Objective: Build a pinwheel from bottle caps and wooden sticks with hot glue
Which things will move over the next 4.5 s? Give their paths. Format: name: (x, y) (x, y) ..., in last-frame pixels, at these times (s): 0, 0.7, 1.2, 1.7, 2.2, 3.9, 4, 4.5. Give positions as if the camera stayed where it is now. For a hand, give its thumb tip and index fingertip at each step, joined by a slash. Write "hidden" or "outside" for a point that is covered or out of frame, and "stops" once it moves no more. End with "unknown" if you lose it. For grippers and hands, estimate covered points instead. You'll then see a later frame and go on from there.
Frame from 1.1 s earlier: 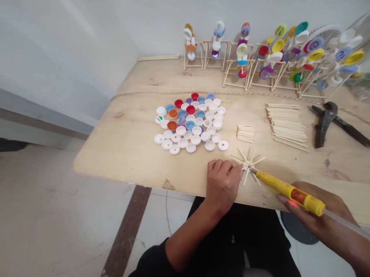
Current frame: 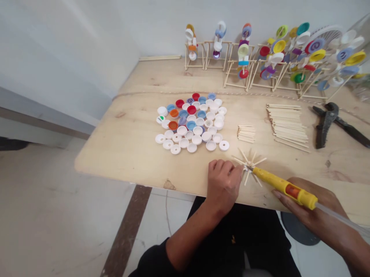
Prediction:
yellow hot glue gun: (286, 189) (296, 191) (295, 194) (294, 191) (290, 195) (294, 190) (294, 191) (290, 196)
right hand: (277, 195)/(285, 194) (292, 197)/(293, 199) (288, 200)/(291, 200) (287, 197)/(292, 200) (281, 202)/(289, 204) (285, 196)/(293, 201) (286, 197)/(294, 203) (282, 204)/(289, 206)

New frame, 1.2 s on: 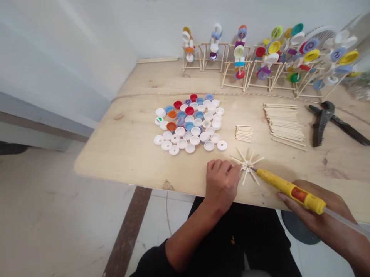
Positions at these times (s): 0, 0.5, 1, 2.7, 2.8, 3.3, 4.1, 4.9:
yellow hot glue gun: (292, 192) (291, 189) (287, 192) (290, 188) (291, 189) (286, 194) (312, 197) outside
left hand: (239, 171)/(240, 170) (239, 171)/(240, 170) (238, 171)/(241, 169) (238, 172)/(240, 170) (238, 172)/(240, 170) (238, 172)/(240, 171) (242, 176)/(242, 174) (239, 176)/(241, 177)
right hand: (285, 198)/(289, 198) (284, 195)/(290, 198) (279, 200)/(287, 202) (282, 193)/(291, 199) (283, 195)/(291, 200) (279, 202)/(286, 204) (288, 202)/(281, 191) (365, 152)/(348, 150)

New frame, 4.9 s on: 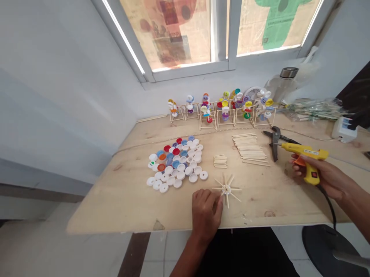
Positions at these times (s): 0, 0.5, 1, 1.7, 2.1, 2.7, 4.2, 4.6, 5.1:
yellow hot glue gun: (308, 157) (299, 154) (293, 152) stops
white bottle cap with center hole: (203, 175) (203, 175) (203, 175) (203, 175) (203, 175) (205, 175) (240, 190) (230, 188) (228, 189)
left hand: (219, 198)/(222, 200) (219, 199)/(221, 201) (220, 198)/(222, 202) (222, 199)/(222, 201) (216, 198)/(219, 204) (199, 182)/(210, 174) (217, 206)/(219, 201) (219, 201)/(221, 199) (218, 200)/(220, 200)

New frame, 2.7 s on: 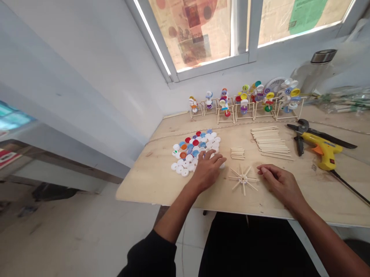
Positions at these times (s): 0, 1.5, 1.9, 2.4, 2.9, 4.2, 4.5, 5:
wooden stick wheel with white hub: (243, 179) (242, 179) (242, 179) (240, 180) (240, 180) (240, 180) (241, 181) (234, 190)
white bottle cap with center hole: (221, 165) (256, 179) (245, 177) (243, 178) (243, 178) (243, 178) (243, 179) (237, 191)
left hand: (215, 169)/(226, 163) (232, 191)/(235, 186) (234, 187)/(236, 186) (233, 186)/(235, 187) (233, 185)/(236, 186) (233, 186)/(236, 186) (221, 186)/(225, 183) (228, 188)/(232, 183)
right hand: (262, 170)/(258, 170) (256, 186)/(253, 175) (245, 181)/(242, 174) (242, 180)/(240, 175) (242, 179)/(240, 175) (241, 180)/(241, 176) (242, 183)/(240, 175) (238, 196)/(232, 185)

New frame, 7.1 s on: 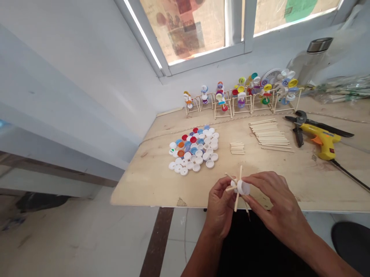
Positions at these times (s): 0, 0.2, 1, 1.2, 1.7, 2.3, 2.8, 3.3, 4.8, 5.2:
white bottle cap with center hole: (244, 188) (246, 189) (246, 191) (246, 191) (240, 186) (244, 185) (245, 186) (236, 184) (241, 185) (240, 186)
right hand: (247, 194)/(243, 182) (249, 195)/(244, 185) (250, 196)/(241, 187) (251, 196)/(241, 187) (243, 190)/(239, 181) (246, 191)/(241, 182) (246, 192)/(240, 181) (258, 189)/(253, 176) (257, 181)/(255, 182) (257, 183)/(254, 183)

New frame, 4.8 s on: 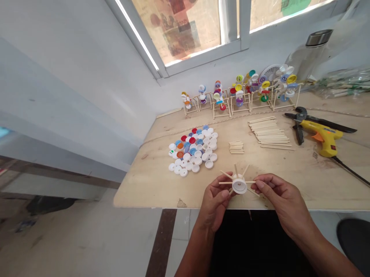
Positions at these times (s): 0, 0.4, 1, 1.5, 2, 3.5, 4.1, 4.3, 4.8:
wooden stick wheel with white hub: (238, 182) (238, 182) (242, 184) (243, 183) (247, 174) (235, 178) (235, 175) (232, 175) (222, 171)
white bottle cap with center hole: (239, 186) (238, 187) (242, 189) (243, 188) (245, 179) (239, 181) (239, 178) (236, 178) (225, 174)
left hand: (230, 193)/(231, 176) (237, 188)/(234, 177) (242, 192)/(242, 181) (242, 191)/(242, 178) (236, 186)/(232, 180) (232, 177)/(235, 173) (231, 193)/(231, 171) (238, 187)/(233, 172) (223, 171)/(223, 171)
right hand: (256, 182)/(254, 182) (255, 183)/(253, 183) (246, 191)/(245, 187) (247, 189)/(248, 188) (250, 183)/(252, 174) (243, 186)/(242, 175) (241, 184)/(242, 175) (240, 183)/(239, 175) (260, 170)/(259, 162)

